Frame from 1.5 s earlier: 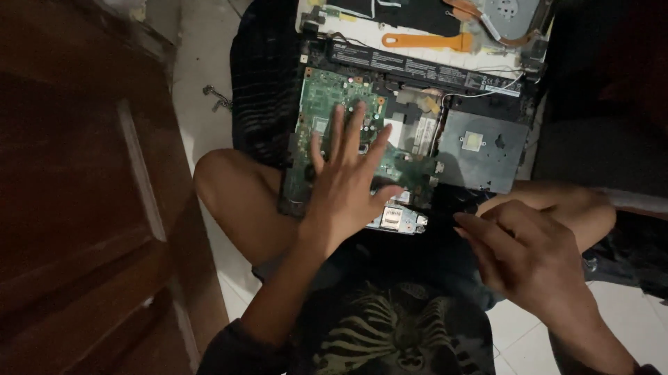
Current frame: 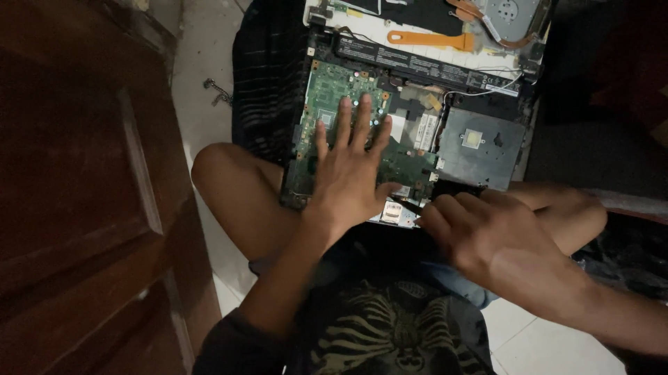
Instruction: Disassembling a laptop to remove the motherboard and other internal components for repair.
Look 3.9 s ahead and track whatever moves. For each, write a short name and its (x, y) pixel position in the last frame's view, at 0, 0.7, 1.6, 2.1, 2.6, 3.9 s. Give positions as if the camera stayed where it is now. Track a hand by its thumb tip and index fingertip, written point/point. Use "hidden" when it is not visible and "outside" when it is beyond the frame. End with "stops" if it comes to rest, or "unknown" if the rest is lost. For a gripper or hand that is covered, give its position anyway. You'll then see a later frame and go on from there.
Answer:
left hand: (403, 184)/(391, 114) (370, 222)/(407, 176) stops
right hand: (430, 219)/(449, 232) (435, 221)/(446, 234) (436, 219)/(450, 231) (430, 213)/(448, 227) (427, 216)/(453, 230) (415, 219)/(445, 230)

